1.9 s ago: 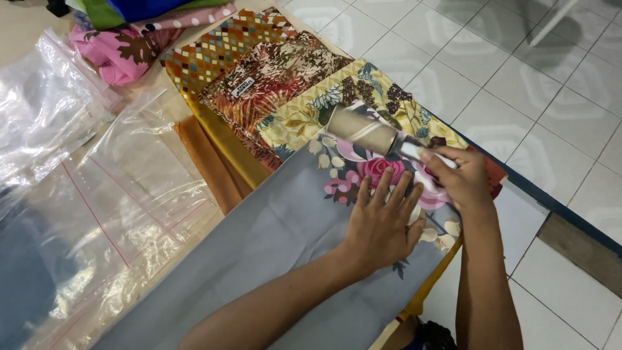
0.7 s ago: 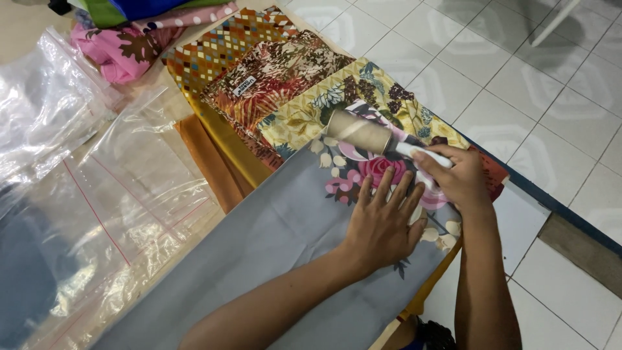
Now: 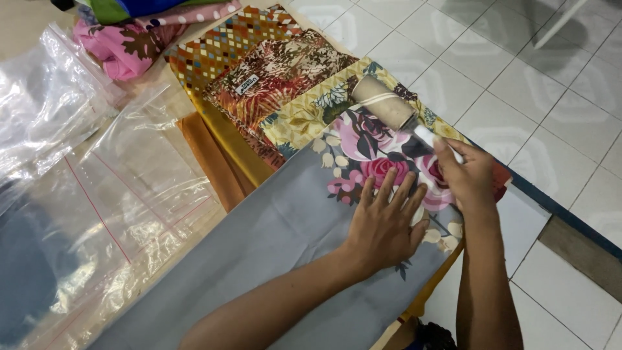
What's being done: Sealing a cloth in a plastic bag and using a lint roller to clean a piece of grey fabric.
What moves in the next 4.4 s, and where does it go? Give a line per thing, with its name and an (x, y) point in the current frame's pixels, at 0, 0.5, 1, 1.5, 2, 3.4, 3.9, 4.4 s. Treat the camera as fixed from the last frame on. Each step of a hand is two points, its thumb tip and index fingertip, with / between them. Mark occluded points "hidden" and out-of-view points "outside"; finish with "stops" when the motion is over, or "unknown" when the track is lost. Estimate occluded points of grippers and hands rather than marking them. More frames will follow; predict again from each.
lint roller with white handle: (394, 111) (385, 120) (379, 128) (373, 138) (371, 143) (415, 146) (387, 182) (427, 153)
left hand: (423, 219)/(422, 185) (424, 220)/(423, 186) (423, 220)/(422, 186) (424, 220)/(422, 186) (422, 219)/(420, 186) (330, 139)/(335, 121) (334, 137)/(336, 126) (329, 139)/(335, 126)
right hand: (434, 145)/(433, 145) (429, 147)/(429, 146) (425, 149)/(424, 150) (422, 153)/(421, 154) (419, 155)/(419, 156) (452, 191)/(457, 201) (436, 218)/(441, 229) (457, 196)/(470, 194)

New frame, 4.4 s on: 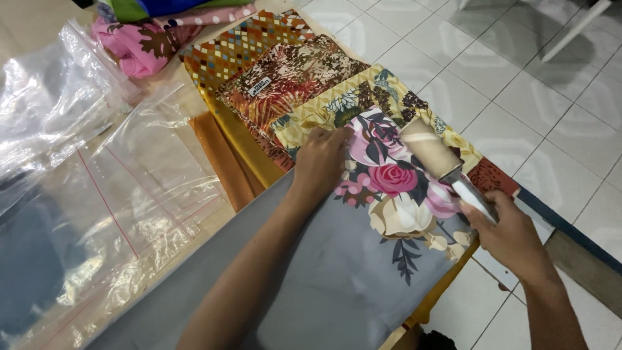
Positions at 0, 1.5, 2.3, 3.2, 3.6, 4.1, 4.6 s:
lint roller with white handle: (438, 161) (435, 174) (453, 179) (443, 218) (460, 199) (448, 233) (436, 250)
right hand: (468, 206)/(480, 204) (465, 222)/(478, 230) (479, 232)/(493, 251) (484, 270)/(490, 275) (489, 251)/(504, 264) (487, 282)/(494, 291) (487, 298)/(492, 304)

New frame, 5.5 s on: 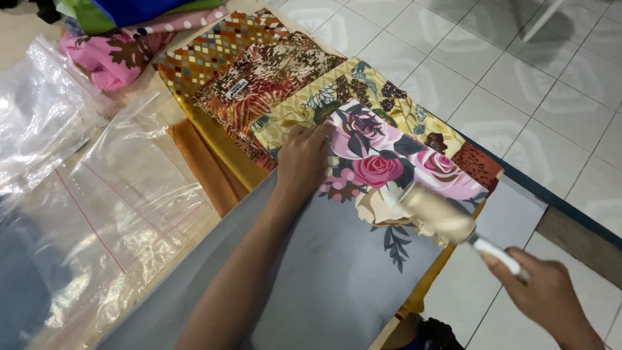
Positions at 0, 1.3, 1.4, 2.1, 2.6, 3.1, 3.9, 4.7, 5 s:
lint roller with white handle: (450, 223) (450, 222) (477, 197) (476, 192) (440, 226) (437, 194) (419, 250) (423, 232) (424, 289)
left hand: (326, 141)/(330, 127) (325, 141)/(331, 127) (325, 142)/(332, 128) (327, 140)/(333, 128) (327, 139)/(332, 127) (325, 141)/(331, 128) (349, 147)/(342, 134) (391, 177)/(387, 144) (390, 174)/(387, 144)
right hand: (493, 265)/(502, 270) (494, 272)/(504, 279) (512, 252)/(526, 261) (510, 241)/(522, 256) (489, 271)/(495, 271) (480, 232)/(482, 231) (471, 272)/(476, 279) (475, 251)/(482, 268) (476, 288)/(486, 294)

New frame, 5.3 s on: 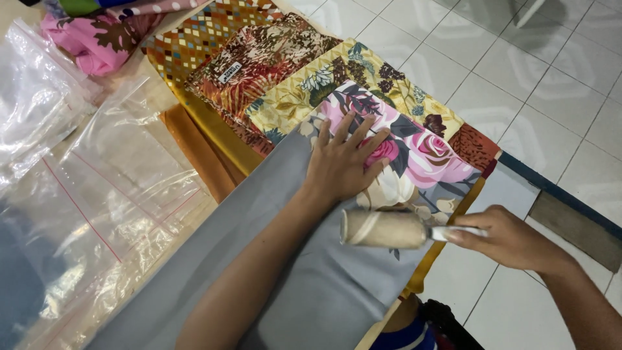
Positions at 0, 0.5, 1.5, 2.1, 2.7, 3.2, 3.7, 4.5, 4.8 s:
lint roller with white handle: (399, 230) (405, 261) (414, 186) (323, 125) (359, 138) (365, 169) (325, 150) (300, 148) (323, 170)
left hand: (389, 160)/(384, 129) (388, 161)/(385, 129) (459, 287)/(447, 218) (455, 290)/(457, 215) (455, 291)/(452, 214) (456, 289)/(453, 209) (452, 290)/(449, 207) stops
right hand: (453, 240)/(450, 246) (457, 256)/(468, 264) (449, 144)/(463, 160) (353, 92)/(364, 102) (382, 101)/(400, 111) (379, 117)/(390, 127) (353, 107)/(366, 120) (336, 117)/(344, 123) (346, 132)/(357, 135)

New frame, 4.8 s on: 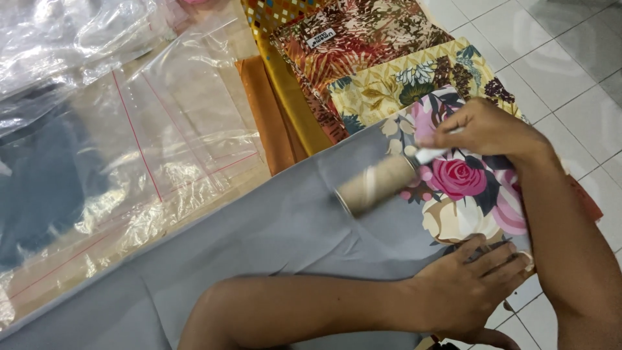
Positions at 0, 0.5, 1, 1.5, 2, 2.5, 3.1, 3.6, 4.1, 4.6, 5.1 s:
lint roller with white handle: (387, 178) (384, 158) (362, 146) (377, 163) (404, 154) (402, 89) (403, 193) (412, 267) (406, 228) (437, 300) (442, 335)
left hand: (514, 348)/(528, 268) (508, 349)/(523, 266) (510, 349)/(523, 270) outside/(524, 268) outside/(529, 268) (543, 332)/(529, 289) (408, 85)/(415, 116) (418, 108)/(417, 126) (420, 111)/(417, 129) stops
right hand: (429, 147)/(436, 153) (436, 128)/(445, 144) (415, 126)/(421, 136) (423, 134)/(428, 140) (454, 126)/(452, 130) (467, 87)/(466, 107) (454, 186)/(467, 195) (458, 253)/(474, 246) (462, 224)/(480, 236) (486, 271)/(490, 265) (490, 311)/(507, 303)

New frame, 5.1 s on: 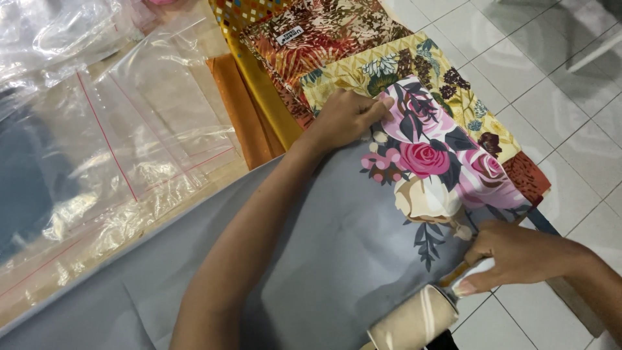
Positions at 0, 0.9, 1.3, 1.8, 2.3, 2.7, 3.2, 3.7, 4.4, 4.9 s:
lint roller with white handle: (423, 314) (400, 246) (439, 299) (443, 294) (401, 206) (373, 219) (318, 151) (357, 194) (337, 159) (365, 193)
left hand: (389, 104)/(386, 118) (388, 101)/(384, 117) (389, 100)/(386, 115) (390, 100)/(385, 118) (436, 305)/(430, 293) (408, 313)/(427, 283) (414, 310)/(440, 284) (418, 303)/(440, 280) (422, 302)/(445, 275) (431, 297)/(447, 272)
right hand: (464, 286)/(479, 278) (452, 236)/(457, 231) (481, 266)/(484, 252) (483, 265)/(491, 254) (457, 190)/(449, 181) (412, 179)/(403, 176) (368, 143)/(366, 137) (400, 163)/(390, 157) (383, 146)/(374, 138) (408, 161)/(392, 153)

